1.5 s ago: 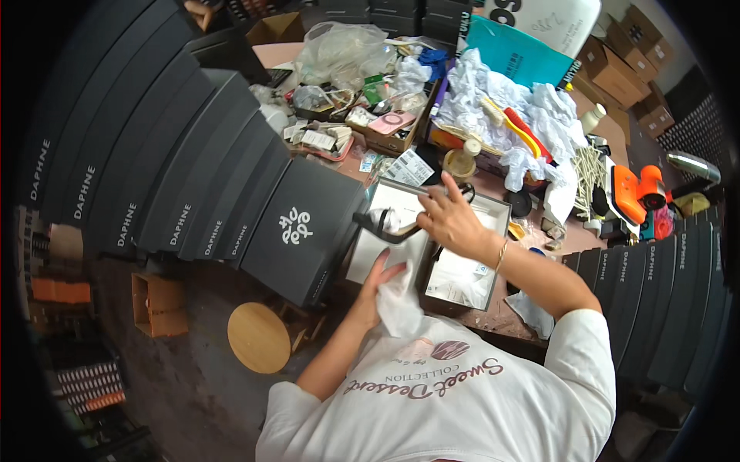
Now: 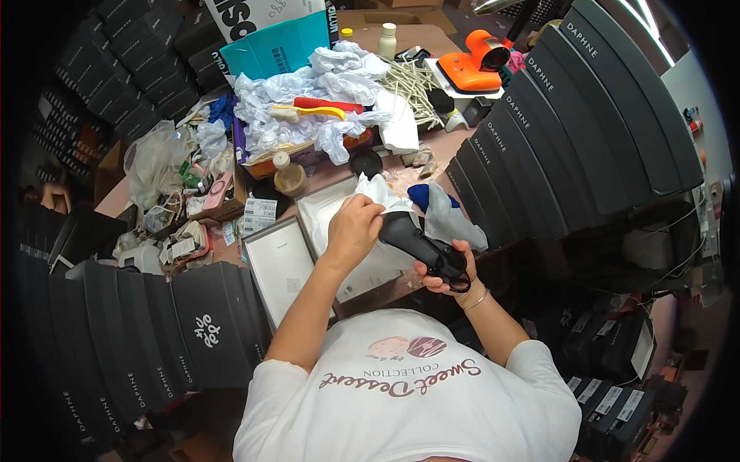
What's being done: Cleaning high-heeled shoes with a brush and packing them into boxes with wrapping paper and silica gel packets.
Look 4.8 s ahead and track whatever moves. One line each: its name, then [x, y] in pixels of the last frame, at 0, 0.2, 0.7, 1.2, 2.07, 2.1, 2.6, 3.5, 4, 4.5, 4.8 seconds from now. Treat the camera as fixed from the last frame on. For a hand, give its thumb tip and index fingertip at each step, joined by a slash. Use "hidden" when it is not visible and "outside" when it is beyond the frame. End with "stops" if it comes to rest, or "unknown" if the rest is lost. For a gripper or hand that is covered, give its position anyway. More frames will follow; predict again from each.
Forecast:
black high-heeled shoe: [421, 245] [427, 249] [433, 273] hidden hidden hidden hidden hidden hidden hidden hidden
white fabric shoe bag: [379, 196] [385, 198] [416, 204] [426, 193] [429, 180] stops
translucent striped wrapping paper: [347, 237] [347, 237] [347, 237] [347, 237] [344, 242] [342, 244] [300, 263] [358, 244] [366, 227] [372, 226] [348, 244]
left hand: [380, 216]/[382, 209] [388, 223]/[394, 210] [414, 259]/[429, 248] [433, 278]/[441, 266] [347, 285]/[349, 277] [345, 283]/[346, 273] [288, 301]/[297, 300] [286, 289]/[287, 281] [299, 274]/[301, 268] [334, 292]/[330, 291] [279, 300]/[279, 303]
right hand: [458, 238]/[414, 250] [459, 239]/[416, 249] [437, 241]/[415, 237] [424, 215]/[417, 203] [363, 249]/[359, 245] [361, 246]/[358, 242] [361, 250]/[362, 237] [437, 190]/[435, 187] [352, 263]/[340, 244] [352, 262]/[346, 241] [347, 256]/[342, 235]

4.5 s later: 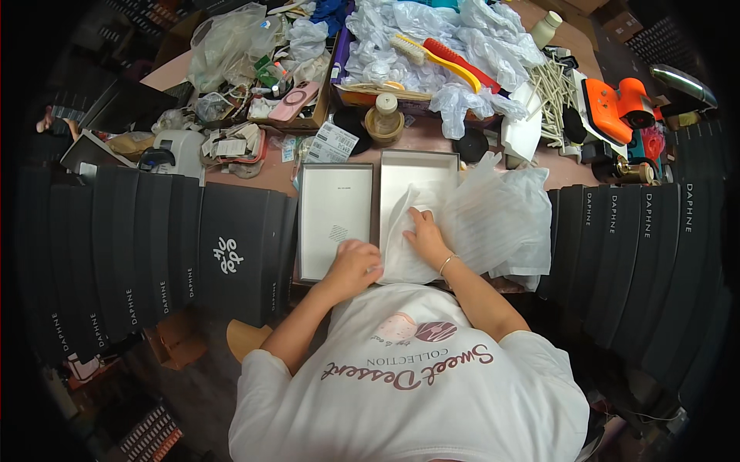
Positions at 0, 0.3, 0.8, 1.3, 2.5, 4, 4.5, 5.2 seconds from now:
white fabric shoe bag: [526, 214] [526, 214] [526, 214] [526, 209] [528, 239] [528, 239] [513, 223] [521, 247]
white bag with shoe inside: [548, 287] [548, 287] [548, 287] [548, 287] [523, 273] [424, 222] [424, 222] hidden
translucent striped wrapping paper: [453, 225] [417, 226] [412, 210] [415, 207] [414, 205] [463, 232] [450, 220] [448, 238]
left hand: [381, 269]/[376, 265] [318, 246]/[316, 248] [320, 231]/[317, 228] [336, 234]/[332, 226] [327, 238]/[331, 230] [353, 244]/[356, 234] [418, 245]/[418, 204] [462, 245]/[472, 245]
right hand: [407, 233]/[412, 210] [406, 225]/[410, 202] [507, 233]/[508, 225] [487, 189]/[494, 188] [513, 262]/[516, 255] [439, 246]/[459, 220] [535, 261]/[534, 257] [423, 296]/[437, 282]

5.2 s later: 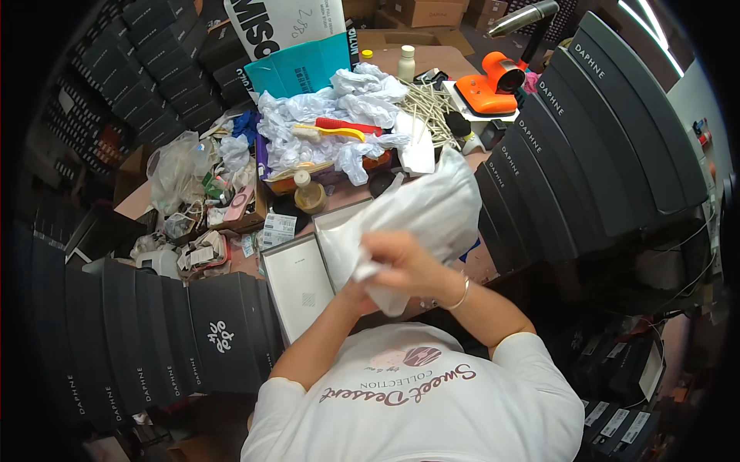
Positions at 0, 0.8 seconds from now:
white fabric shoe bag: [422, 219] [359, 252]
left hand: [386, 247]/[400, 247] [380, 257]/[360, 249]
right hand: [356, 282]/[362, 267] [370, 278]/[383, 250]

